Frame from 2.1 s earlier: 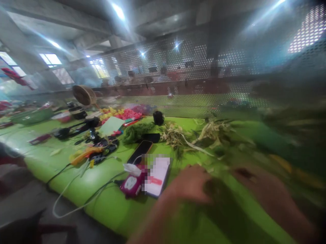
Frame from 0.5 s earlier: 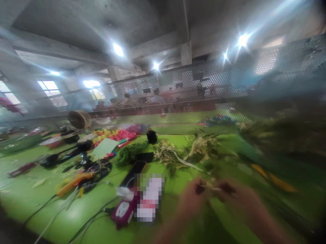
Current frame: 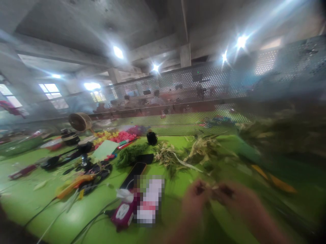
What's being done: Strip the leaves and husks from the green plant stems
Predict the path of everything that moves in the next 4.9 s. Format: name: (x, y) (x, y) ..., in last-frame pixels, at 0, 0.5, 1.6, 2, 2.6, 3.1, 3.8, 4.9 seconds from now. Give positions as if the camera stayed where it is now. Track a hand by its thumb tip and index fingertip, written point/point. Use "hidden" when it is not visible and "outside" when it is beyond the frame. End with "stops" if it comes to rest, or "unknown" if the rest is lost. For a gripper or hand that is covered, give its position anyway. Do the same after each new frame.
green and cream leafy stem: (211, 188) (211, 189) (210, 186) (211, 187) (213, 185) (210, 185) (209, 184) (198, 183)
left hand: (216, 190)/(210, 191) (213, 193)/(210, 192) (214, 188)/(209, 188) (214, 190)/(210, 188) (213, 190)/(209, 187) (213, 192)/(212, 190) (211, 187)/(209, 188) (202, 178)/(199, 182)
right hand: (214, 190)/(215, 197) (214, 190)/(216, 195) (213, 188)/(214, 196) (215, 187)/(215, 190) (215, 186)/(217, 194) (215, 190)/(214, 195) (212, 190)/(214, 199) (240, 181)/(240, 184)

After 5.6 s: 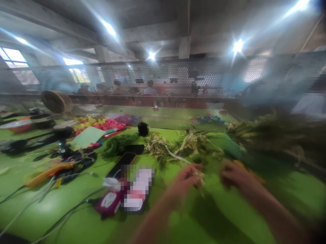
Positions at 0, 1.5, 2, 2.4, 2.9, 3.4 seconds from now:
left hand: (203, 178)/(200, 178) (201, 173)/(197, 177) (198, 174)/(196, 176) (199, 173)/(195, 175) (202, 176)/(198, 177) (203, 178)/(198, 180)
right hand: (221, 172)/(223, 176) (221, 173)/(216, 169) (218, 173)/(215, 181) (236, 169)/(229, 165) (202, 181)/(202, 181) (203, 180)/(203, 185)

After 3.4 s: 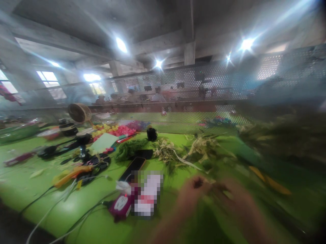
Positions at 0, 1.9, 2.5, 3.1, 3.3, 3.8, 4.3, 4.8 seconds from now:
green and cream leafy stem: (210, 183) (211, 187) (206, 184) (213, 192) (209, 183) (214, 192) (211, 190) (209, 184)
left hand: (213, 185)/(208, 187) (214, 188)/(209, 187) (208, 184)/(205, 185) (216, 198)/(213, 196) (207, 184)/(204, 183) (216, 197)/(212, 194) (209, 196)/(210, 192) (209, 185)/(206, 184)

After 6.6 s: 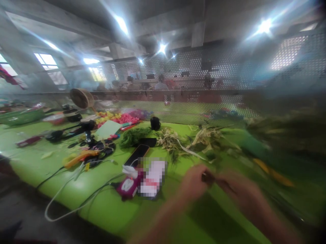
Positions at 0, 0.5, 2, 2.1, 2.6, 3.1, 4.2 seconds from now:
left hand: (211, 182)/(212, 179) (212, 175)/(209, 173) (212, 185)/(213, 181) (217, 188)/(215, 183) (212, 185)/(213, 182) (217, 176)/(213, 173) (212, 173)/(210, 171)
right hand: (219, 182)/(215, 182) (219, 182)/(213, 178) (220, 178)/(217, 180) (221, 176)/(219, 178) (219, 180)/(216, 183) (218, 179)/(215, 181) (220, 175)/(217, 178)

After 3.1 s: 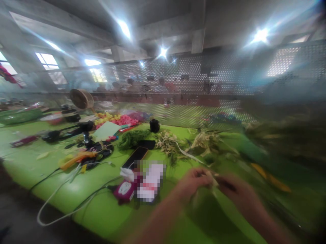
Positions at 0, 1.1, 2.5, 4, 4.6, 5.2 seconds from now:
left hand: (216, 180)/(212, 178) (211, 177)/(209, 176) (205, 176)/(206, 178) (211, 186)/(212, 185) (211, 182)/(209, 180) (209, 184)/(207, 180)
right hand: (217, 183)/(214, 186) (218, 180)/(215, 182) (219, 180)/(216, 183) (222, 176)/(219, 179) (218, 180)/(218, 184) (216, 183)/(211, 182)

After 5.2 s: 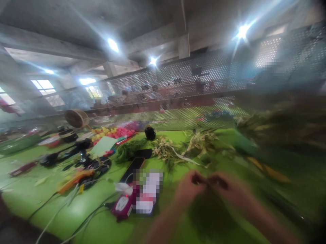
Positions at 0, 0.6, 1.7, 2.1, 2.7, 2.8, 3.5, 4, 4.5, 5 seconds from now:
left hand: (206, 187)/(203, 182) (205, 185)/(209, 183) (207, 180)/(211, 183) (206, 179)/(209, 183) (200, 182)/(206, 182) (199, 182)/(205, 183) (201, 180)/(199, 178) (207, 179)/(202, 180) (205, 180)/(200, 180) (202, 179)/(199, 180)
right hand: (212, 184)/(208, 183) (214, 184)/(211, 187) (215, 185)/(210, 185) (216, 179)/(211, 177) (213, 186)/(210, 187) (213, 187)/(210, 188) (216, 183)/(216, 186) (216, 183)/(215, 186) (213, 181)/(216, 190) (210, 181)/(213, 189)

